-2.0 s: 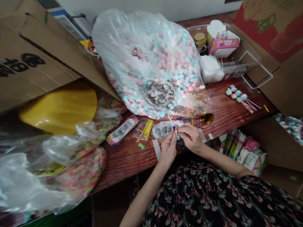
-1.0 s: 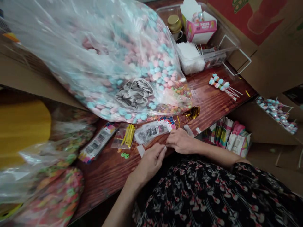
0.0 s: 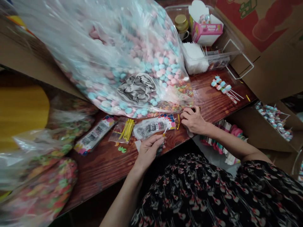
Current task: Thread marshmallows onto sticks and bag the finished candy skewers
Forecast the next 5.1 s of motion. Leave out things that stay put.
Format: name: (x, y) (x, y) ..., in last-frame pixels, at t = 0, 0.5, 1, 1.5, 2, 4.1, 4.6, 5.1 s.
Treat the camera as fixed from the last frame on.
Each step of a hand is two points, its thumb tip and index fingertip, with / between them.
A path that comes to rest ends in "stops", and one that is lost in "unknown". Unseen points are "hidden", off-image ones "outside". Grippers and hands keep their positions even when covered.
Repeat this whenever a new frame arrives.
bagged marshmallow skewer: (160, 147) (169, 133) (158, 141) (160, 148) (159, 163) hidden (99, 222) hidden
blue marshmallow skewer: (223, 84) (223, 84) (223, 84) (223, 84) (223, 84) (220, 80) (218, 90) (201, 91)
multicolored marshmallow skewer: (219, 87) (219, 87) (219, 87) (219, 87) (219, 87) (216, 83) (218, 92) (198, 95)
gold twist tie: (178, 121) (175, 125) (163, 129) (164, 133) (174, 157) hidden hidden hidden
left hand: (164, 139)/(165, 139) (171, 127)/(172, 128) (161, 132)/(162, 135) (166, 136)/(166, 140) (170, 159)/(172, 161) unknown
right hand: (184, 122)/(182, 123) (178, 122)/(176, 125) (166, 130)/(160, 127) (167, 135)/(170, 139) (172, 157)/(172, 156) (212, 89)/(213, 77) (215, 93)/(217, 92) (199, 99)/(201, 83)

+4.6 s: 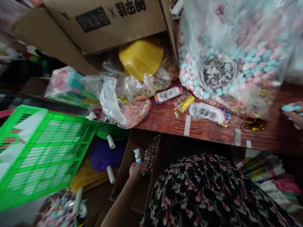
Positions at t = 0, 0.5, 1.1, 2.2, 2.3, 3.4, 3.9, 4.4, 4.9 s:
blue marshmallow skewer: (292, 108) (266, 100) (270, 105) (274, 92) (271, 92) (267, 94) (253, 111) (223, 117) (221, 119)
multicolored marshmallow skewer: (290, 110) (258, 104) (264, 107) (259, 109) stops
left hand: (150, 157)/(150, 162) (162, 142)/(166, 139) (199, 113)/(201, 112) (200, 113)/(201, 112) (199, 113)/(201, 112) (200, 113)/(201, 112) stops
right hand: (285, 110)/(286, 110) (258, 108)/(270, 92) (279, 122)/(278, 119) (301, 92)/(297, 95) (296, 89)/(293, 92) (284, 94)/(282, 97) (271, 121)/(265, 120) (242, 126)/(234, 124) (237, 128)/(232, 126)

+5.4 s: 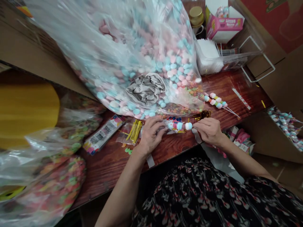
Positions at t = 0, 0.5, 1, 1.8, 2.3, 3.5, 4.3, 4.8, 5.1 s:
blue marshmallow skewer: (179, 126) (177, 133) (180, 138) (173, 140) (176, 143) (172, 142) (173, 142) (171, 142) (173, 145)
printed clear candy bag: (166, 128) (170, 134) (175, 140) (170, 142) (173, 145) (170, 142) (171, 142) (169, 143) (171, 145)
left hand: (166, 129)/(167, 126) (177, 139)/(176, 134) (180, 145)/(187, 132) (173, 147)/(174, 139) (177, 151)/(178, 146) (173, 142)/(170, 143) (178, 144)/(174, 141) (181, 148)/(178, 141) (182, 149)/(177, 148)
right hand: (198, 127)/(193, 128) (195, 131)/(190, 131) (194, 136)/(191, 137) (189, 136)/(186, 136) (185, 140)/(187, 141) (192, 138)/(191, 140) (188, 138)/(189, 140) (186, 134)/(188, 137) (188, 140)/(191, 142)

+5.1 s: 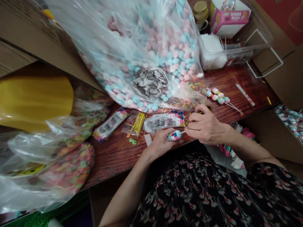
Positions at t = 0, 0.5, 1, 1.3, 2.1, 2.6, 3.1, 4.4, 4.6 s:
blue marshmallow skewer: (173, 136) (175, 138) (175, 133) (173, 137) (178, 144) (176, 148) (171, 158) (170, 136) (171, 136)
printed clear candy bag: (172, 137) (174, 139) (174, 134) (173, 137) (178, 145) (175, 149) (171, 159) (169, 137) (171, 137)
gold twist tie: hidden hidden hidden hidden (193, 118) (193, 118) (193, 118) (190, 117) (186, 119)
left hand: (182, 141)/(177, 140) (182, 141)/(177, 142) (178, 139)/(179, 129) (176, 132)/(176, 133) (176, 132)/(178, 129) (179, 134)/(183, 137) (187, 148)/(181, 156) (173, 122)/(172, 124) (174, 123)/(173, 124)
right hand: (187, 130)/(190, 133) (188, 134)/(191, 137) (183, 128)/(185, 132) (180, 128)/(179, 131) (175, 131)/(174, 132) (179, 132)/(183, 132) (190, 147)/(183, 146) (195, 113)/(193, 116) (192, 116)/(190, 118)

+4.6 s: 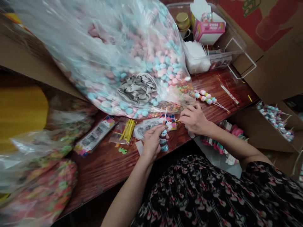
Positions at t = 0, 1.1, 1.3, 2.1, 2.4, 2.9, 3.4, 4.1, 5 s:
blue marshmallow skewer: (164, 140) (162, 146) (162, 146) (168, 144) (165, 145) (167, 146) (164, 147) (164, 146) (156, 168)
printed clear candy bag: (164, 141) (162, 147) (162, 148) (168, 146) (166, 146) (167, 147) (164, 148) (165, 147) (155, 168)
gold twist tie: (177, 121) (175, 116) (176, 116) (172, 131) (166, 133) (170, 133) (163, 133) (163, 134) (169, 170)
left hand: (166, 127)/(165, 128) (164, 132)/(164, 133) (162, 133)/(162, 133) (170, 132)/(170, 130) (165, 132)/(164, 130) (170, 134)/(168, 133) (168, 133)/(169, 132) (166, 134)/(168, 136) (174, 167)/(176, 168)
right hand: (183, 118)/(182, 121) (181, 116)/(180, 118) (183, 115)/(181, 116) (180, 126)/(177, 129) (174, 132)/(169, 132) (174, 132)/(174, 134) (168, 133)/(169, 136) (171, 134)/(170, 137) (177, 166)/(178, 163)

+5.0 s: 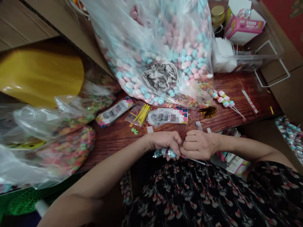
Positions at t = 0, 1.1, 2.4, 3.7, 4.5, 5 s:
blue marshmallow skewer: (164, 153) (171, 117) (167, 135) hidden hidden hidden
multicolored marshmallow skewer: (221, 100) (221, 100) (221, 100) (219, 98) (230, 103) (203, 115)
printed clear candy bag: (163, 153) (170, 116) (167, 135) hidden hidden hidden
left hand: (182, 156)/(182, 158) (171, 121)/(168, 132) (164, 138)/(172, 133) (170, 119)/(173, 116) (172, 116)/(172, 117) (173, 120)/(178, 116)
right hand: (184, 156)/(184, 154) (181, 117)/(180, 121) (170, 137)/(172, 136) (232, 107)/(231, 106) (235, 115)/(233, 116) (218, 123)/(215, 122)

